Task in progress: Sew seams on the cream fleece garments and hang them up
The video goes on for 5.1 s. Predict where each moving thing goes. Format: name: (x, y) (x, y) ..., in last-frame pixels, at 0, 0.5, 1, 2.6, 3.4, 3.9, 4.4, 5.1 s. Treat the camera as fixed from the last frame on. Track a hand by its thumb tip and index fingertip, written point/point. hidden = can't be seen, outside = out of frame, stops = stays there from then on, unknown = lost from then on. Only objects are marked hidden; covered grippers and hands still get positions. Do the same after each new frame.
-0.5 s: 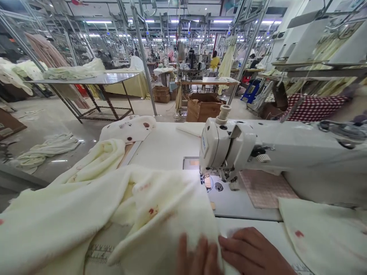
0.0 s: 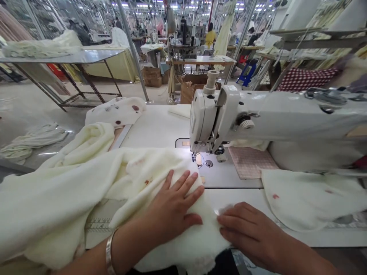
cream fleece garment: (109, 191) (100, 186) (112, 180) (68, 211) (37, 229) (12, 239) (85, 205) (92, 196)
left hand: (206, 221)/(207, 191) (199, 207)/(203, 184) (198, 206)/(196, 209) (179, 188)/(175, 189) (190, 271)/(176, 267) (171, 241)/(179, 245) (183, 159)/(186, 159) (197, 200)/(195, 176)

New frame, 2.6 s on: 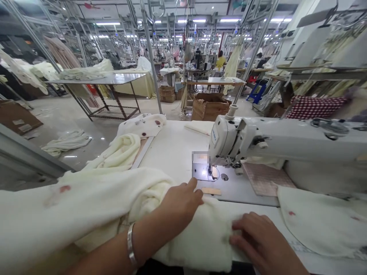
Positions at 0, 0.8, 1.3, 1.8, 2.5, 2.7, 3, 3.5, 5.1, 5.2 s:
cream fleece garment: (115, 202) (105, 209) (102, 210) (121, 201) (129, 193) (130, 188) (132, 186) (135, 189) (120, 179) (137, 173)
left hand: (199, 196)/(195, 197) (220, 259)/(208, 254) (204, 231)/(209, 237) (201, 170)/(204, 171) (216, 209)/(213, 186) (215, 199)/(213, 180) (214, 195)/(213, 180) (208, 192)/(210, 191) (203, 161)/(205, 156) (206, 181)/(208, 166)
right hand: (230, 239)/(239, 242) outside/(226, 228) (243, 264)/(238, 233) unknown

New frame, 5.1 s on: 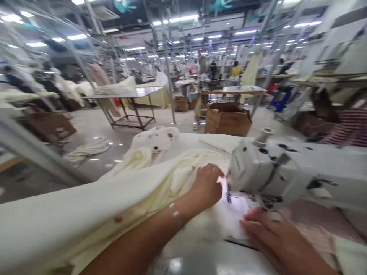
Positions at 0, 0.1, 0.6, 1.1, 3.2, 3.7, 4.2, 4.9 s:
cream fleece garment: (126, 202) (144, 196) (138, 200) (139, 199) (150, 196) (150, 190) (147, 209) (115, 205)
left hand: (220, 187)/(222, 180) (225, 217)/(227, 196) (228, 216)/(224, 217) (223, 229)/(223, 231) (230, 214)/(229, 218) (217, 189)/(217, 192) (219, 218)/(219, 217) (153, 154)/(156, 145)
right hand: (250, 228)/(242, 221) (252, 243)/(242, 238) (237, 244)/(231, 235) (242, 232)/(238, 236) (251, 207)/(245, 213) (249, 208)/(242, 205) (235, 240)/(228, 237) (245, 235)/(234, 228)

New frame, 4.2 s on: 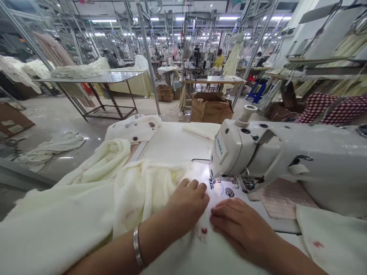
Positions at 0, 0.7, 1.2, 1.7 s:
cream fleece garment: (123, 206) (78, 208) outside (35, 210)
left hand: (203, 203)/(203, 203) (126, 143)/(129, 133) outside (78, 187)/(85, 191)
right hand: (218, 222)/(211, 221) (227, 217)/(217, 211) (205, 266)/(193, 258) outside/(220, 270)

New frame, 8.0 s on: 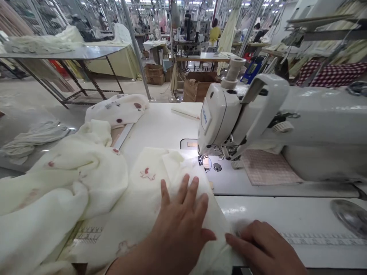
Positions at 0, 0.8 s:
cream fleece garment: (92, 195) (96, 184)
cream fleece pocket piece: (172, 199) (173, 161)
left hand: (214, 225)/(207, 197) (189, 169)/(195, 153)
right hand: (242, 242)/(229, 237) (210, 187)/(201, 184)

